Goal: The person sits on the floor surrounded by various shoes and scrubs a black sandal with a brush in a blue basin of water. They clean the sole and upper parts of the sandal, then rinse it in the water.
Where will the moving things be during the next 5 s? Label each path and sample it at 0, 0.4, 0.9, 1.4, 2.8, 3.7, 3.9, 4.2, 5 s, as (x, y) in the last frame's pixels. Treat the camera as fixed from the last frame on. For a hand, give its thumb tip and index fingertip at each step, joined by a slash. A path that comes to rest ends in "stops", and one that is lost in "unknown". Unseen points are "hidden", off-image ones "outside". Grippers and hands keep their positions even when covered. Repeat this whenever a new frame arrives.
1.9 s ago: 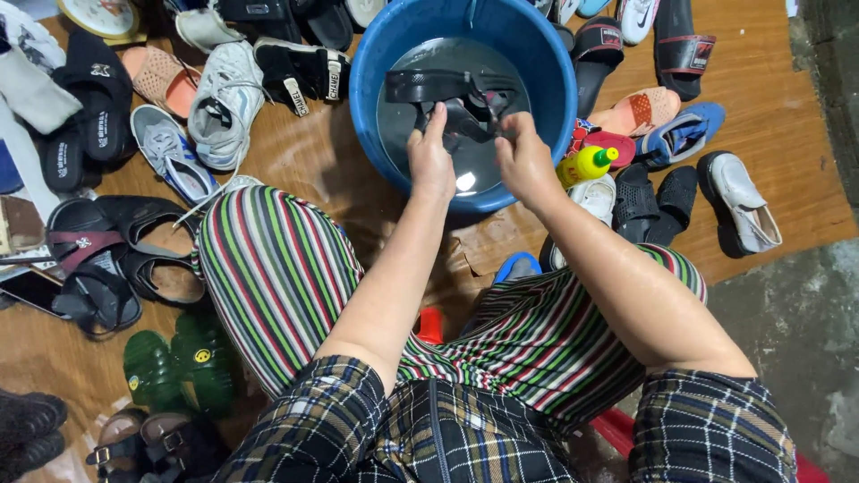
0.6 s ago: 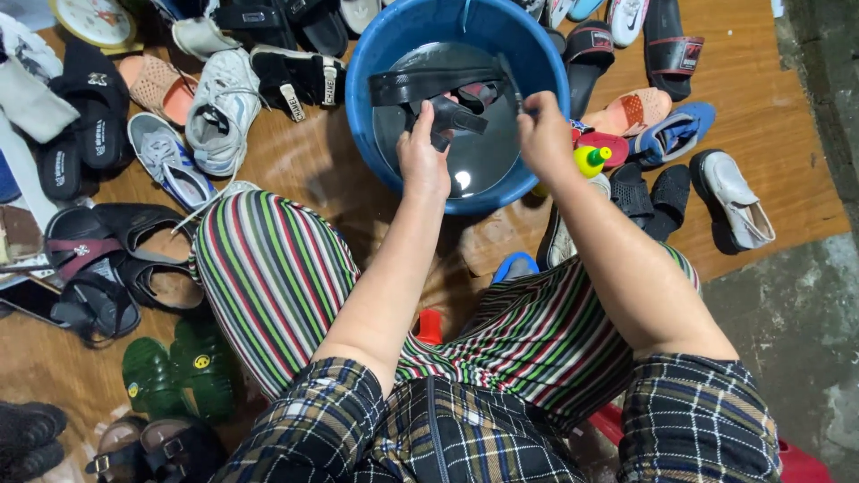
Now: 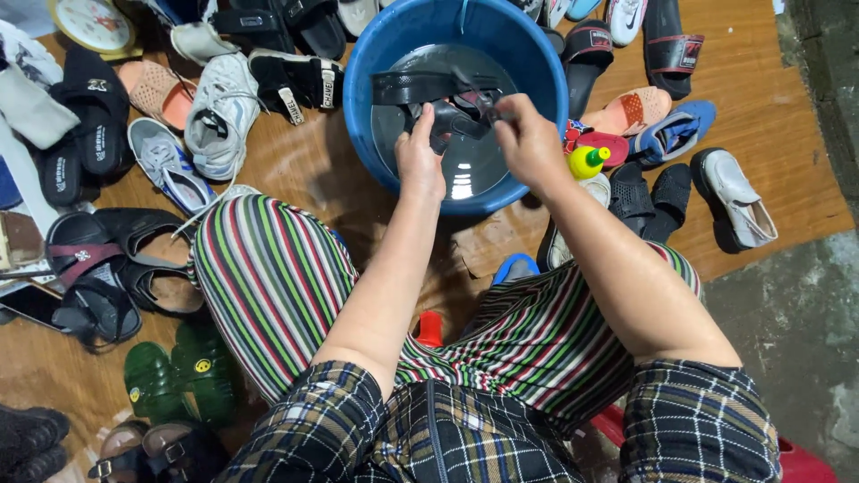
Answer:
long-handled black scrub brush: (486, 105) (485, 107) (511, 96) (506, 101) (471, 111) (468, 106) (503, 99) (494, 158) (471, 117)
left hand: (430, 100)/(429, 121) (428, 111)/(443, 105) (426, 109)/(443, 104) (435, 110)/(451, 102) (438, 137)/(429, 113) (440, 131)/(424, 108) (441, 128)/(423, 107) (436, 131)/(421, 111) (447, 132)/(441, 114)
right hand: (499, 125)/(497, 109) (511, 128)/(502, 108) (530, 114)/(524, 97) (519, 114)/(514, 103) (500, 141)/(483, 118) (502, 142)/(475, 107) (524, 129)/(509, 102) (514, 172)/(509, 169) (513, 156)/(485, 119)

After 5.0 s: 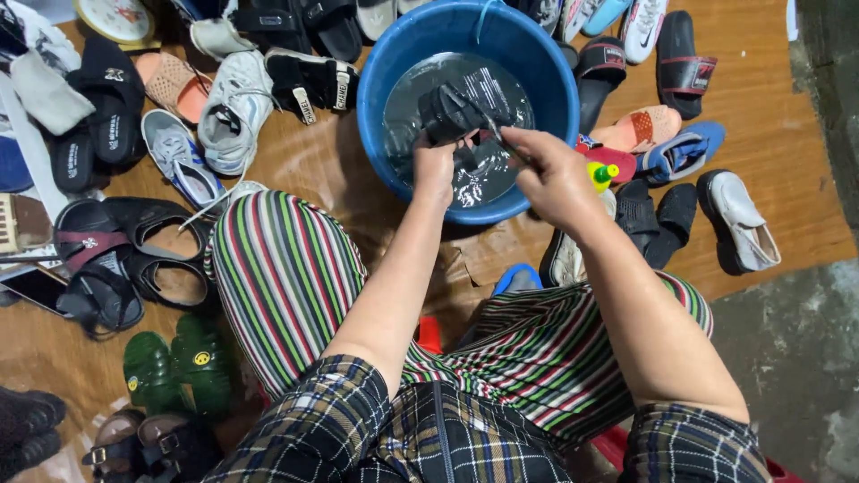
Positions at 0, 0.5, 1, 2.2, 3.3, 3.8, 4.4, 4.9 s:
black sandal with maroon strap: (463, 106) (453, 102) (441, 90) (462, 92) (424, 93) (424, 94) (462, 102) (503, 109)
long-handled black scrub brush: (491, 127) (481, 120) (466, 124) (514, 89) (509, 99) (508, 98) (531, 75) (514, 73)
left hand: (463, 139)/(458, 121) (461, 134)/(446, 116) (449, 118)/(425, 106) (450, 126)/(431, 104) (423, 114)/(414, 110) (418, 118)/(421, 102) (447, 130)/(458, 109) (530, 160)/(505, 133)
right hand: (529, 169)/(504, 131) (506, 169)/(487, 125) (498, 177)/(477, 134) (529, 141)/(524, 97) (532, 149)/(514, 106) (529, 146)/(513, 100) (509, 125)/(512, 100) (518, 121)/(535, 115)

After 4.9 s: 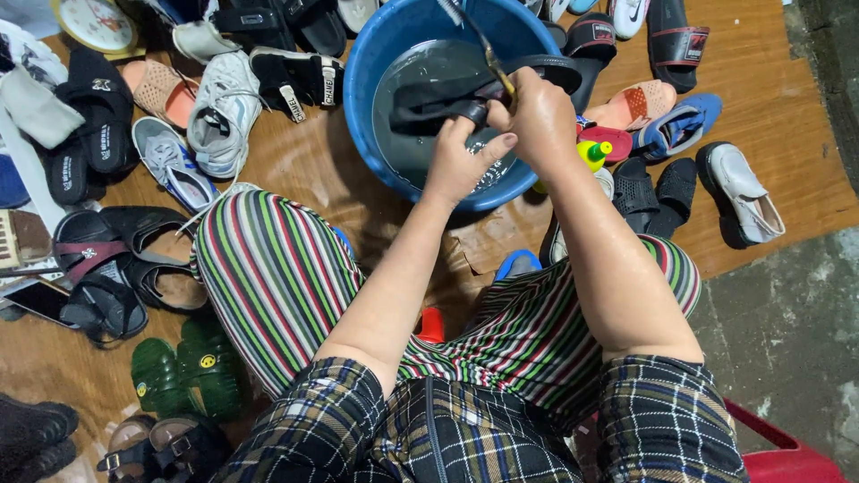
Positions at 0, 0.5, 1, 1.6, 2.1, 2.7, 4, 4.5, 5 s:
black sandal with maroon strap: (481, 94) (471, 102) (444, 121) (415, 127) (409, 142) (422, 134) (448, 128) (446, 126) (449, 118)
long-handled black scrub brush: (489, 56) (447, 70) (526, 130) (508, 132) (528, 112) (518, 101) (515, 110) (535, 87) (497, 93)
left hand: (511, 144)/(487, 119) (435, 114)/(475, 120) (415, 90)/(448, 91) (468, 133)/(461, 133) (464, 151)/(447, 112) (470, 149)/(456, 108) (445, 129)/(454, 122) (425, 98)/(451, 95) (413, 97)/(456, 94)
right hand: (497, 106)/(514, 98) (468, 121)/(474, 74) (528, 131)/(531, 135) (527, 141)/(529, 146) (542, 121)/(539, 114) (539, 120)/(531, 107) (543, 122)/(526, 114) (566, 105)/(552, 90) (526, 113)/(512, 96)

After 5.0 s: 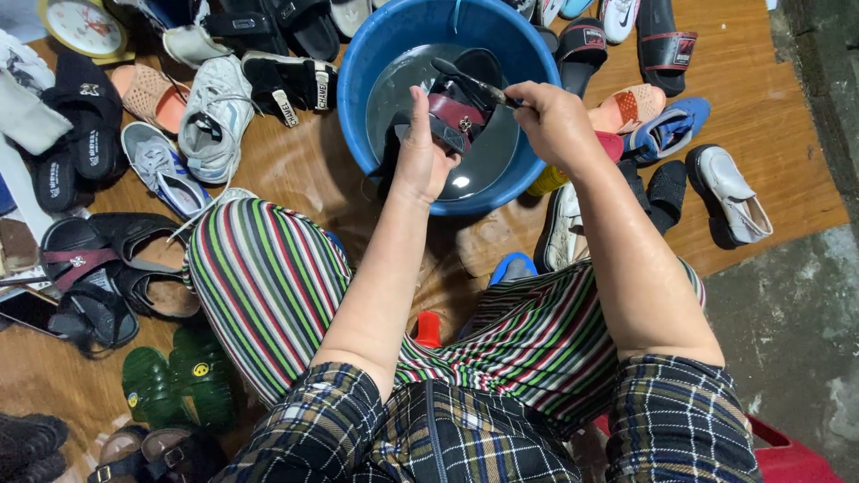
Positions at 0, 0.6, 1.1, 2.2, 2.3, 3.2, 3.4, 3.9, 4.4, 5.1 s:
black sandal with maroon strap: (447, 118) (408, 110) (408, 113) (453, 109) (459, 107) (462, 105) (461, 103) (461, 108) (460, 106) (455, 94)
long-handled black scrub brush: (494, 93) (490, 112) (511, 103) (502, 96) (507, 96) (524, 82) (509, 103) (524, 91) (547, 67) (520, 96)
left hand: (412, 96)/(454, 94) (478, 139)/(454, 87) (476, 144)/(465, 113) (478, 147)/(484, 114) (473, 142)/(475, 112) (450, 134)/(437, 120) (448, 123)/(442, 114) (429, 113)/(451, 92) (425, 111)/(451, 92) (406, 98)/(437, 82)
right hand: (523, 113)/(509, 96) (528, 128)/(511, 110) (552, 112)/(532, 101) (546, 108)/(527, 92) (548, 108)/(529, 91) (563, 102)/(550, 87) (549, 115)/(532, 97) (562, 102)/(549, 88) (585, 88)/(574, 68) (549, 108)/(536, 92)

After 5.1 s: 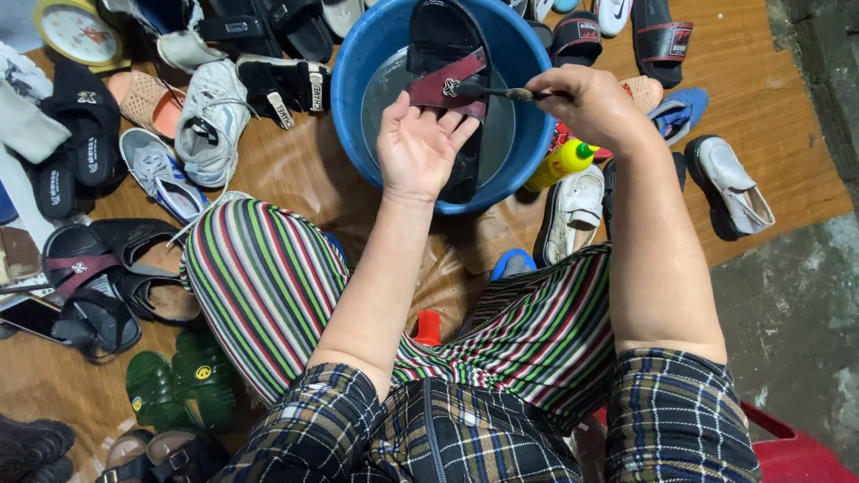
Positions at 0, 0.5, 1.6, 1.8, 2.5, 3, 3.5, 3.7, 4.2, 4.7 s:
black sandal with maroon strap: (450, 94) (442, 80) (443, 102) (441, 101) (436, 88) (431, 85) (427, 87) (431, 83) (426, 84) (457, 95)
long-handled black scrub brush: (515, 94) (491, 97) (502, 70) (507, 71) (523, 85) (533, 82) (520, 85) (501, 93) (509, 97) (514, 69)
left hand: (401, 99)/(432, 82) (369, 94)/(431, 85) (421, 111)/(461, 87) (411, 111)/(457, 88) (346, 104)/(422, 70) (338, 103)/(415, 68) (338, 104)/(410, 76) (339, 103)/(415, 68) (328, 108)/(406, 62) (347, 100)/(439, 79)
right hand: (545, 106)/(532, 90) (524, 103)/(507, 91) (535, 86)/(520, 71) (541, 88)/(525, 74) (549, 102)/(538, 89) (559, 97)/(546, 88) (547, 96)/(535, 87) (533, 98)/(517, 91) (530, 109)/(518, 101) (539, 93)/(522, 76)

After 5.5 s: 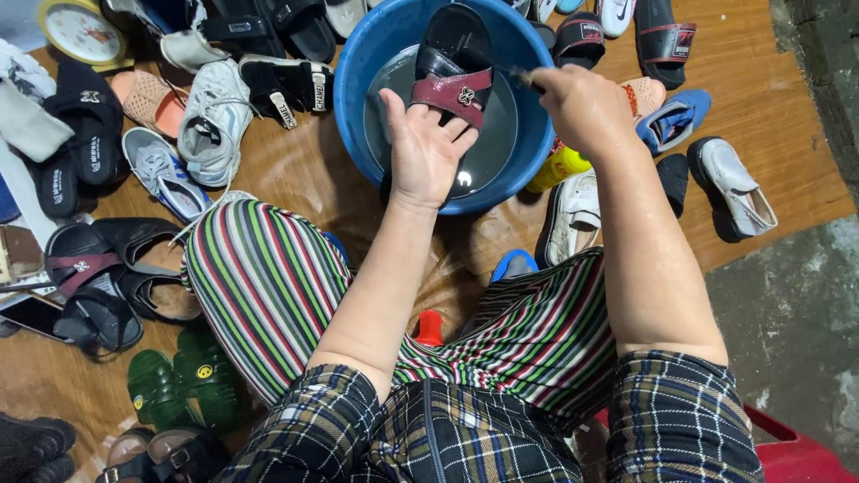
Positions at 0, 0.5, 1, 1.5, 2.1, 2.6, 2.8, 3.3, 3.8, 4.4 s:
black sandal with maroon strap: (447, 99) (453, 108) (461, 107) (520, 88) (515, 89) (488, 101) (467, 88) (445, 71) (431, 67) (429, 41)
long-handled black scrub brush: (523, 78) (538, 46) (462, 59) (558, 25) (550, 28) (521, 42) (518, 48) (463, 121) (461, 115) (496, 93)
left hand: (379, 101)/(449, 78) (392, 98)/(463, 86) (422, 101)/(494, 93) (431, 94)/(416, 81) (451, 114)/(452, 120) (389, 92)/(407, 138) (376, 92)/(397, 136) (357, 93)/(381, 135) (354, 81)/(377, 126) outside/(351, 16)
right hand: (551, 93)/(533, 79) (562, 78)/(551, 60) (474, 127)/(494, 76) (547, 62)/(577, 39) (545, 62)/(575, 43) (514, 73)/(538, 63) (530, 71)/(534, 63) (475, 135)/(484, 140) (473, 131)/(479, 137) (509, 113)/(506, 118)

